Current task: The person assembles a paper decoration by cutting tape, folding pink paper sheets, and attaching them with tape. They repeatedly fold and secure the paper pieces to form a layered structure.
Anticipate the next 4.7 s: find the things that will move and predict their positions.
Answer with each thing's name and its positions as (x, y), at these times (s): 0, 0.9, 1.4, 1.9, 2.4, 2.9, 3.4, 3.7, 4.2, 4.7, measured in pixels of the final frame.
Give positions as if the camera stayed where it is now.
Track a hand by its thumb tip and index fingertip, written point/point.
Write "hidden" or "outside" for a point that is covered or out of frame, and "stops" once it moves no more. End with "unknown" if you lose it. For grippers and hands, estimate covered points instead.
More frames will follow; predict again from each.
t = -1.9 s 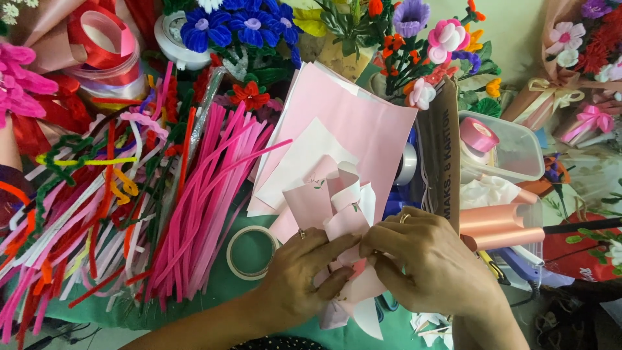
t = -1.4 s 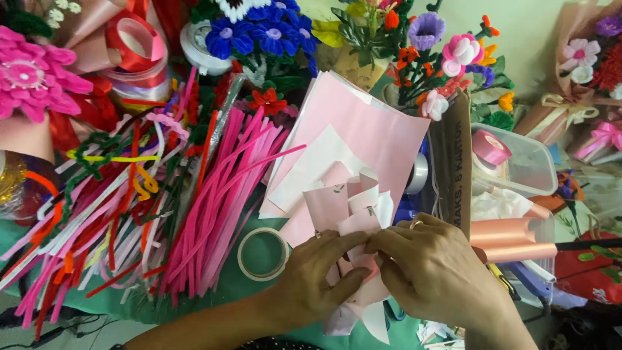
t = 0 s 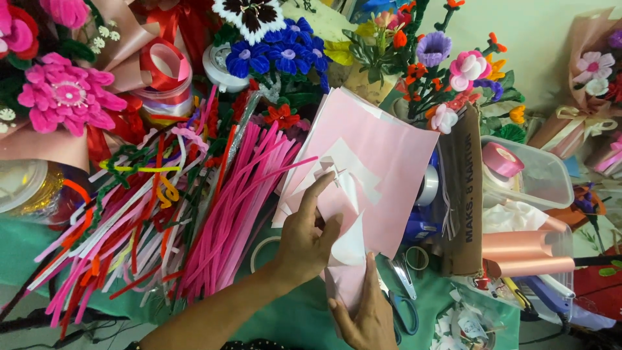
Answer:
pink paper bouquet wrapper: (342, 238) (381, 226) (382, 227) (377, 224) (380, 223) (379, 227) (370, 230) (367, 225) (349, 234) (341, 236)
clear plastic pack of floral wires: (233, 148) (233, 148) (223, 158) (207, 151) (215, 143) (227, 155) (234, 146) (244, 140) stops
left hand: (339, 216)/(331, 178) (209, 177)/(212, 158) (224, 175)/(218, 160) (209, 158)/(207, 147) (220, 128)/(224, 123) (225, 156)/(235, 142) (231, 160)/(227, 135) (295, 224)/(283, 173) (345, 274)/(336, 224) (339, 276)/(336, 253)
right hand: (334, 303)/(373, 257) (374, 258)/(410, 231) (376, 259)/(406, 236) (371, 255)/(400, 230) (377, 255)/(402, 230) (379, 259)/(404, 235) (385, 265)/(387, 239) (382, 272)/(375, 237) (397, 281)/(393, 248) (440, 291)/(458, 248)

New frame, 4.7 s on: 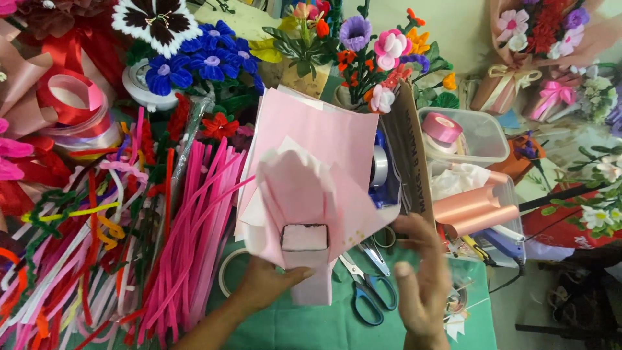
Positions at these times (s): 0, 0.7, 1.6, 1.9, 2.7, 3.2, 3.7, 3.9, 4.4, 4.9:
pink paper bouquet wrapper: (307, 231) (320, 237) (322, 250) (314, 249) (306, 252) (306, 254) (300, 254) (299, 254) (302, 250) (303, 249)
left hand: (311, 271)/(306, 249) (316, 269)/(317, 253) (304, 263)/(314, 240) (283, 251)/(275, 231) (302, 241)/(296, 228) (312, 274)/(316, 242) (308, 275)/(311, 241) (305, 273)/(310, 239) (309, 269)/(313, 234) (316, 271)/(318, 223)
right hand: (397, 266)/(409, 221) (348, 255)/(351, 266) (377, 232)/(371, 225) (364, 229)/(359, 223) (341, 297)/(336, 291) (332, 273)/(329, 272) (322, 268)/(323, 264) (320, 267)/(321, 262) (325, 265)/(326, 262) (328, 265)/(333, 268)

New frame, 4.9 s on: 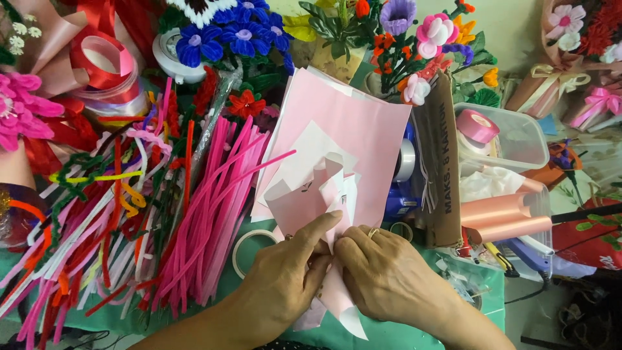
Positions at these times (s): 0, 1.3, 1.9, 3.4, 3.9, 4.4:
small white tape backing piece: hidden hidden (396, 229) (415, 285) stops
left hand: (330, 261)/(338, 213) (331, 255)/(331, 199) (323, 254)/(318, 193) (322, 239)/(310, 181) (338, 269)/(319, 185) (344, 288)/(323, 188)
right hand: (343, 257)/(347, 261) (346, 245)/(350, 252) (409, 234)/(406, 244) (338, 295)/(341, 248) (335, 291)/(336, 237) (340, 290)/(344, 233)

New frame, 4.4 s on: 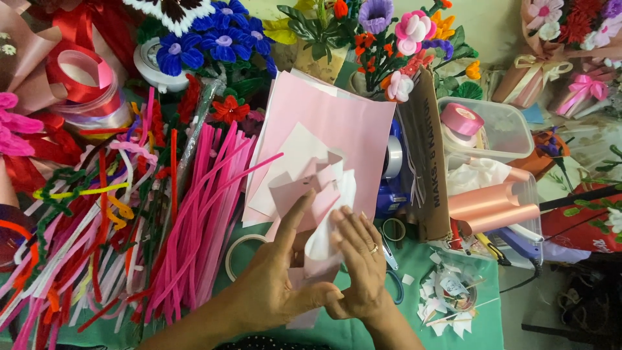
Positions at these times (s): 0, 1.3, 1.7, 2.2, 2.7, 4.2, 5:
pink paper bouquet wrapper: (316, 238) (324, 236) (319, 237) (325, 238) (320, 236) (317, 249) (312, 280)
left hand: (333, 289)/(310, 190) (328, 269)/(292, 191) (324, 257)/(285, 196) (340, 266)/(292, 197) (315, 229)/(295, 187) (309, 229)/(312, 174) (271, 238)/(263, 233)
right hand: (332, 291)/(333, 233) (350, 235)/(331, 219) (370, 245)/(380, 201) (332, 221)/(334, 228) (338, 233)/(330, 225) (362, 283)/(304, 269) (335, 265)/(312, 257)

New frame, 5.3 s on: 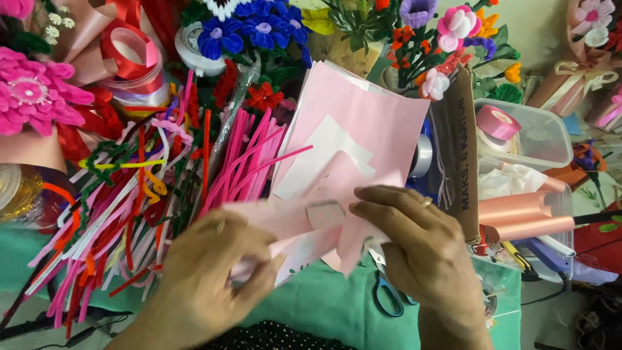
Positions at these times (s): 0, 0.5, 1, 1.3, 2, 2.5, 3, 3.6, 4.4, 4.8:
pink paper bouquet wrapper: (311, 226) (330, 196) (333, 198) (338, 199) (334, 198) (332, 201) (329, 205) (325, 201) stops
left hand: (279, 254)/(267, 255) (290, 231)/(289, 208) (305, 244)/(309, 211) (311, 251)/(317, 215) (317, 259)/(317, 219) (316, 258)/(325, 222) (314, 264)/(320, 225) (308, 263)/(311, 221) (313, 264)/(315, 225) (307, 262)/(306, 230)
right hand: (398, 224)/(355, 209) (385, 215)/(356, 196) (319, 296)/(305, 286) (346, 252)/(340, 235) (327, 247)/(330, 251) (332, 255)/(335, 260) (331, 256)/(332, 264) (333, 257)/(334, 264) (325, 257)/(327, 263) (323, 261)/(321, 263)

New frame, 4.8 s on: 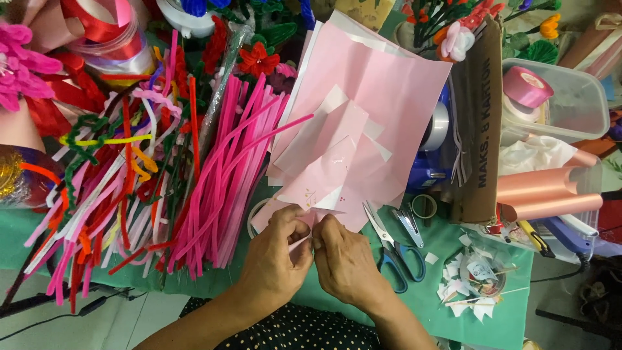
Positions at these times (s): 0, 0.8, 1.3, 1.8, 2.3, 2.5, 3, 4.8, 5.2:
pink paper bouquet wrapper: (324, 180) (325, 180) (325, 180) (322, 177) (314, 178) (315, 177) (315, 181) (383, 157) (345, 165)
small white tape backing piece: hidden hidden hidden (359, 233) (428, 231) stops
left hand: (306, 243)/(305, 210) (307, 240)/(305, 209) (308, 243)/(314, 214) (298, 240)/(294, 201) (292, 242)/(278, 197) (291, 243)/(276, 199) (292, 244)/(283, 199) (243, 237)/(229, 206) (338, 213)/(332, 172)
right hand: (324, 242)/(322, 244) (318, 239)/(324, 241) (328, 243)/(325, 244) (376, 244)/(374, 245) (438, 249)/(448, 240) (344, 251)/(348, 225) (303, 261)/(305, 229) (501, 208)/(513, 162) (346, 266)/(371, 275)

